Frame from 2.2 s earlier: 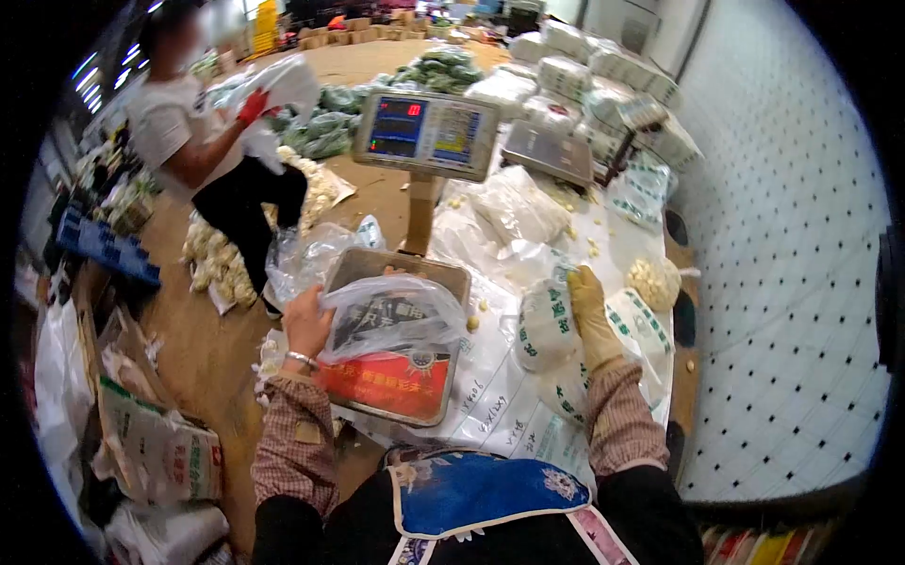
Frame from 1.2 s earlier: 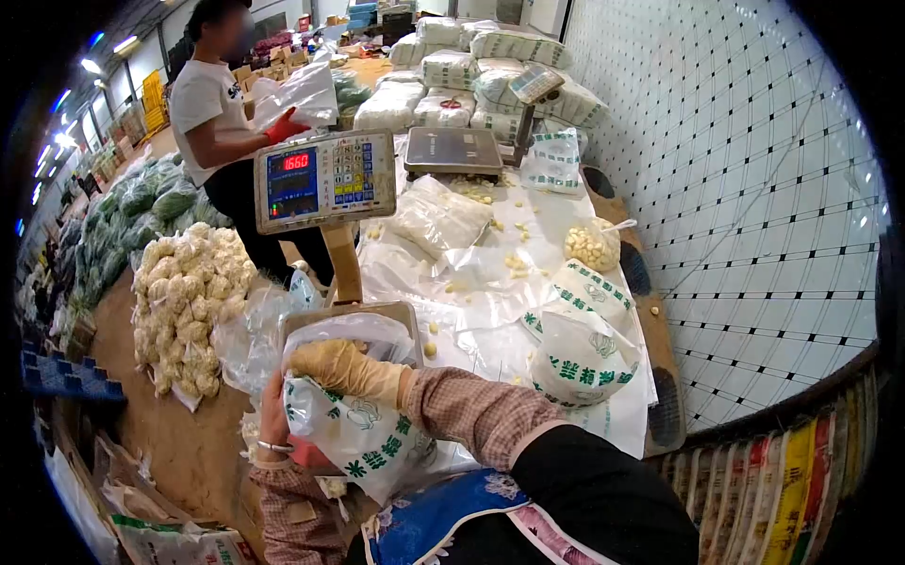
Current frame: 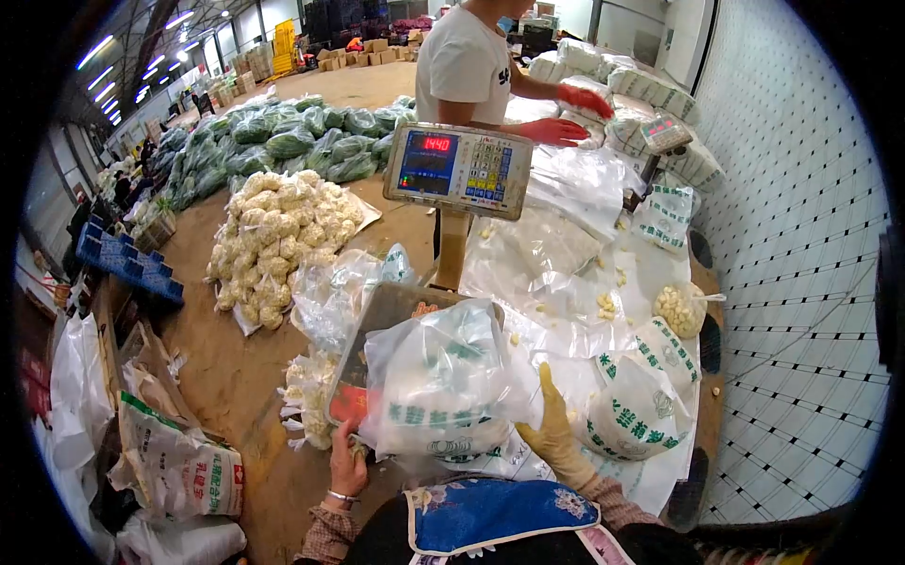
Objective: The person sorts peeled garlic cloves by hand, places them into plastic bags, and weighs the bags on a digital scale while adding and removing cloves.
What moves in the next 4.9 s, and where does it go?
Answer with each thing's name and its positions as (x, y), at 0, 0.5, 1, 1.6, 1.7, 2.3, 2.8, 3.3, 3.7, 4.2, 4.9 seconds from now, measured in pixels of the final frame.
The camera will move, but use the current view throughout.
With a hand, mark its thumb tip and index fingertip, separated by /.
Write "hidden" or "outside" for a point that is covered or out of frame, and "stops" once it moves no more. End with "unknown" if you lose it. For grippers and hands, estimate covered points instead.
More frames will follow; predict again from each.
clear plastic bag: (431, 360) (438, 372) (435, 351) (384, 367) (383, 369) (390, 369) (394, 381) (391, 369) (399, 367) (410, 366) (410, 366)
white garlic bag with green print: (438, 398) (445, 394) (443, 357) (444, 332) (444, 327) (457, 306) (473, 306) (481, 287) (493, 257) (425, 227) (412, 226)
left hand: (358, 451)/(348, 422) (401, 458)/(385, 430) (370, 338)/(364, 332) (335, 347)/(336, 355) (337, 341)/(341, 351) (341, 347)/(342, 355) (376, 365)/(374, 338) (352, 319)/(351, 317) (351, 308)/(350, 303) (327, 322)/(323, 317) (330, 332)/(327, 328)
right hand: (520, 411)/(542, 374) (504, 436)/(499, 429) (513, 316)/(513, 315) (440, 297)/(436, 287) (440, 289)/(437, 278) (460, 235)/(458, 233) (501, 214)/(493, 196) (548, 181)/(539, 165) (549, 168)/(543, 152) (444, 139)/(443, 137) (366, 143)/(373, 137)

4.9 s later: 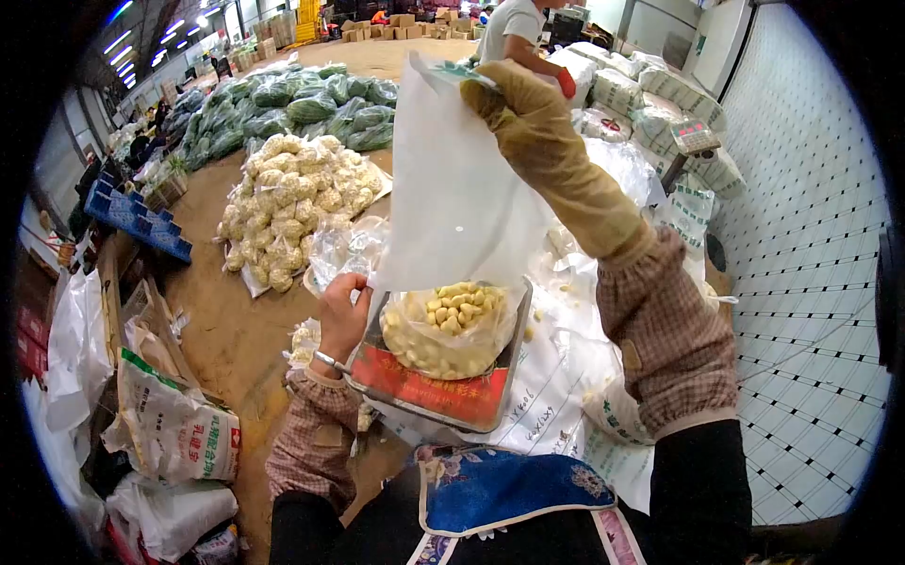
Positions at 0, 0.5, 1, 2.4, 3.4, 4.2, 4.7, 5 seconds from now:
clear plastic bag: (445, 329) (445, 329) (445, 329) (454, 307) (453, 313) (451, 322) (458, 295) (452, 290)
white garlic bag with green print: (455, 191) (426, 182) (406, 195) (359, 254) stops
left hand: (367, 287)/(363, 283) (405, 260)/(407, 252) (400, 273)/(411, 277) (444, 253)/(441, 256) (452, 306)/(456, 286) (385, 302)/(387, 300) (350, 260)/(359, 259) (328, 264)/(343, 254)
right hand: (459, 90)/(463, 86) (393, 82)/(400, 66) (583, 234)/(578, 221) (503, 243)/(498, 242) (452, 289)/(444, 284) (513, 315)/(523, 310) (572, 296)/(571, 297) (578, 299)/(570, 297)

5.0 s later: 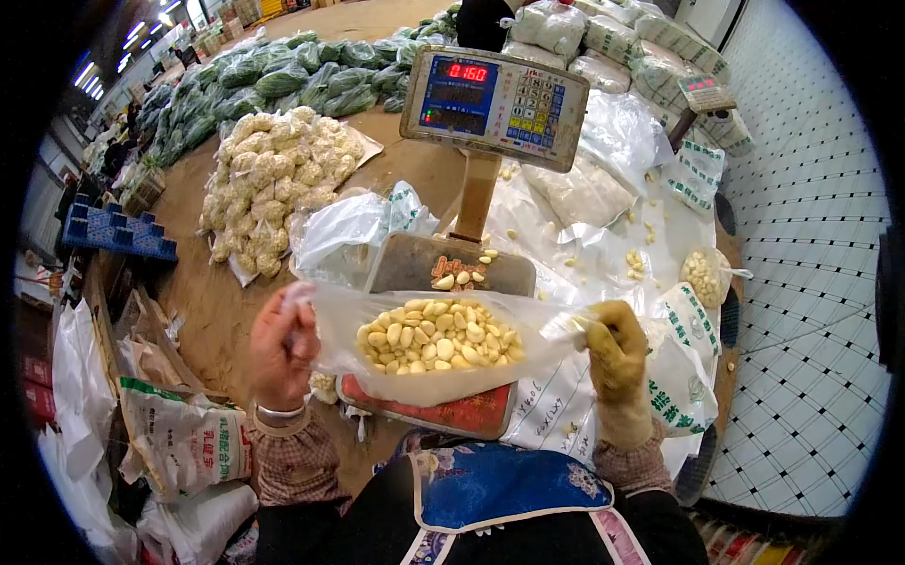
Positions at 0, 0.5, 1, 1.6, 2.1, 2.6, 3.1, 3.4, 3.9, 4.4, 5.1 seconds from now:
clear plastic bag: (438, 343) (433, 342) (456, 339) (442, 346) (426, 347) (426, 347) (426, 347) (440, 335) (443, 339) (446, 346) (435, 306)
small bunch of peeled garlic cloves: (461, 277) (461, 277) (461, 277) (461, 277) (461, 277) (461, 277) (461, 277) (461, 277) (451, 242) (547, 240) (536, 243)
left hand: (288, 303)/(304, 285) (321, 329)/(308, 300) (427, 308)/(433, 302) (434, 303)/(432, 298) (428, 330)/(423, 319) (438, 337)/(436, 326) (429, 335)/(431, 321) (449, 379)/(442, 350) (407, 409)/(406, 381) (390, 357)/(377, 327) (337, 275)/(334, 262)
right hand: (598, 330)/(587, 321) (580, 333)/(576, 332) (563, 333)/(561, 331) (539, 309)/(536, 266) (447, 333)/(454, 329) (452, 337)/(455, 330) (571, 349)/(561, 358) (563, 336)/(561, 304) (443, 281)/(429, 251) (531, 258)/(530, 248) (533, 269)/(526, 266)

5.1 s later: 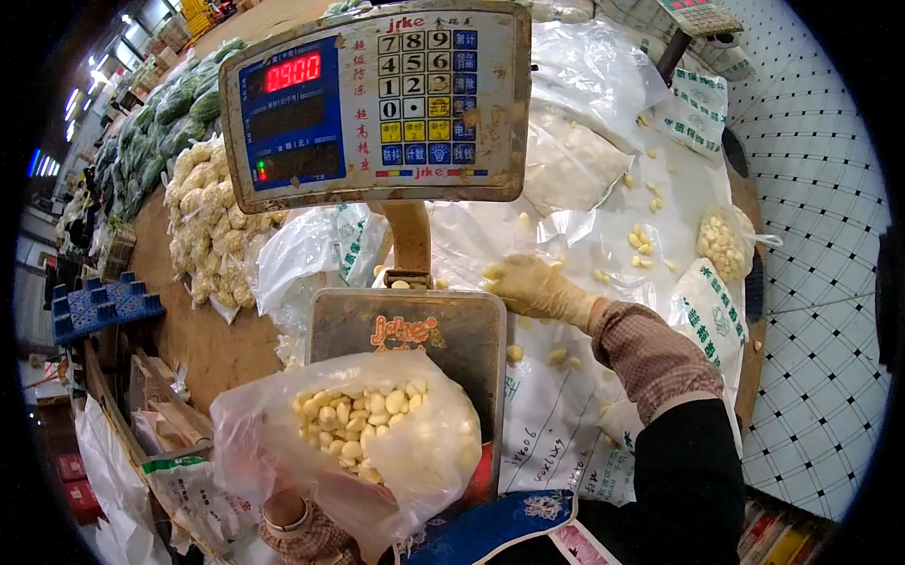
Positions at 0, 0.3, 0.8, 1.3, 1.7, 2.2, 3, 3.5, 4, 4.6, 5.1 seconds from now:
clear plastic bag: (361, 438) (378, 428) (389, 436) (397, 446) (385, 426) (384, 401) (380, 419) (379, 440) stops
white garlic bag with green print: (690, 432) (690, 432) (690, 432) (690, 432) (690, 432) (690, 432) (690, 432) (684, 445) (695, 456) (689, 442) (698, 449)
left hand: (243, 428)/(236, 408) (261, 419)/(272, 414) (279, 434)/(283, 419) (290, 483)/(265, 460) (362, 428)/(313, 395) (318, 393)/(302, 383) (202, 464)/(200, 456) (335, 558)/(311, 544) (747, 449)/(715, 417) (715, 413)/(709, 399) (706, 434)/(691, 406)
right hand: (505, 296)/(496, 291) (474, 297)/(451, 284) (514, 357)/(516, 345) (572, 365)/(586, 342) (561, 361)/(562, 352) (496, 361)/(433, 345) (475, 429)/(479, 384) (729, 460)/(730, 449) (728, 477)/(751, 445) (708, 452)/(709, 439) (680, 491)/(688, 481)

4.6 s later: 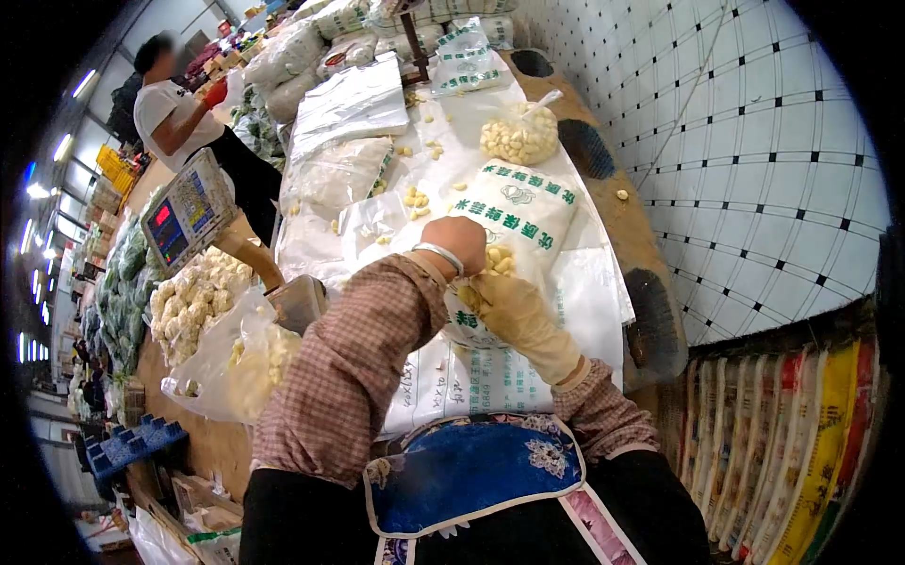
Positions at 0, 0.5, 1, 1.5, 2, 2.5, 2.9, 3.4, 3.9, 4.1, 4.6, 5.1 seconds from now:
clear plastic bag: (240, 364) (240, 364) (240, 364) (240, 364) (240, 364) (240, 364) (244, 379) (230, 392) (235, 381) stops
white garlic bag with green print: (478, 299) (478, 299) (465, 303) (452, 309) (440, 327) (313, 378) stops
left hand: (469, 257)/(463, 250) (458, 277)/(415, 261) (422, 236)/(410, 249) (432, 255)/(419, 245) (444, 345)/(425, 330) (247, 380)/(217, 369) (195, 387)/(183, 384) (177, 402)/(172, 385) (184, 396)/(181, 385) (187, 400)/(182, 390) (188, 407)/(183, 396) (188, 407)/(178, 396)
right hand: (469, 291)/(471, 281) (460, 343)/(468, 330) (436, 289)/(430, 272) (448, 304)/(438, 285) (438, 303)/(434, 290) (460, 250)/(461, 238) (202, 333)/(195, 334) (222, 388)/(228, 384) (354, 272)/(361, 260) (510, 308)/(514, 306) (546, 300)/(546, 297) (520, 296)/(520, 294)

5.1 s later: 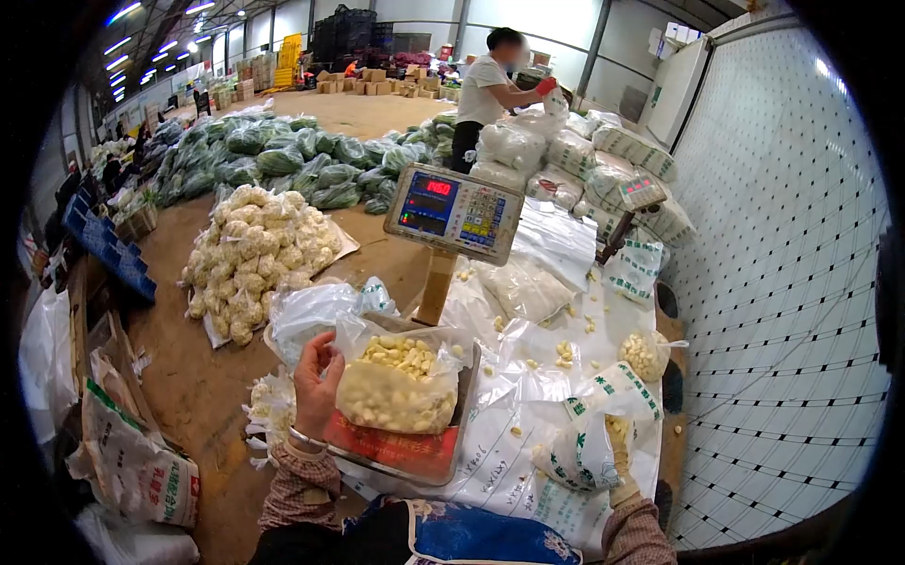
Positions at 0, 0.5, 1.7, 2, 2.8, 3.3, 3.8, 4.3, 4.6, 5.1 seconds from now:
clear plastic bag: (400, 379) (398, 379) (398, 378) (401, 377) (400, 377) (394, 387) (401, 374) (414, 463) (419, 450) (409, 438)
left hand: (340, 357)/(333, 336) (345, 359)/(334, 332) (348, 354)/(335, 334) (359, 356)/(342, 335) (351, 357)/(339, 337) (341, 341)/(348, 332) (319, 307)/(328, 296) (420, 398)/(437, 392) (409, 380)/(422, 394) (412, 401)/(409, 398)
right hand: (605, 460)/(604, 458) (634, 418)/(635, 416) (651, 393)/(651, 385) (608, 440)/(611, 434) (641, 403)/(640, 400) (387, 349)/(380, 346) (494, 374)/(503, 362) (404, 426)/(383, 402) (427, 403)/(428, 389) (429, 387)/(423, 375)

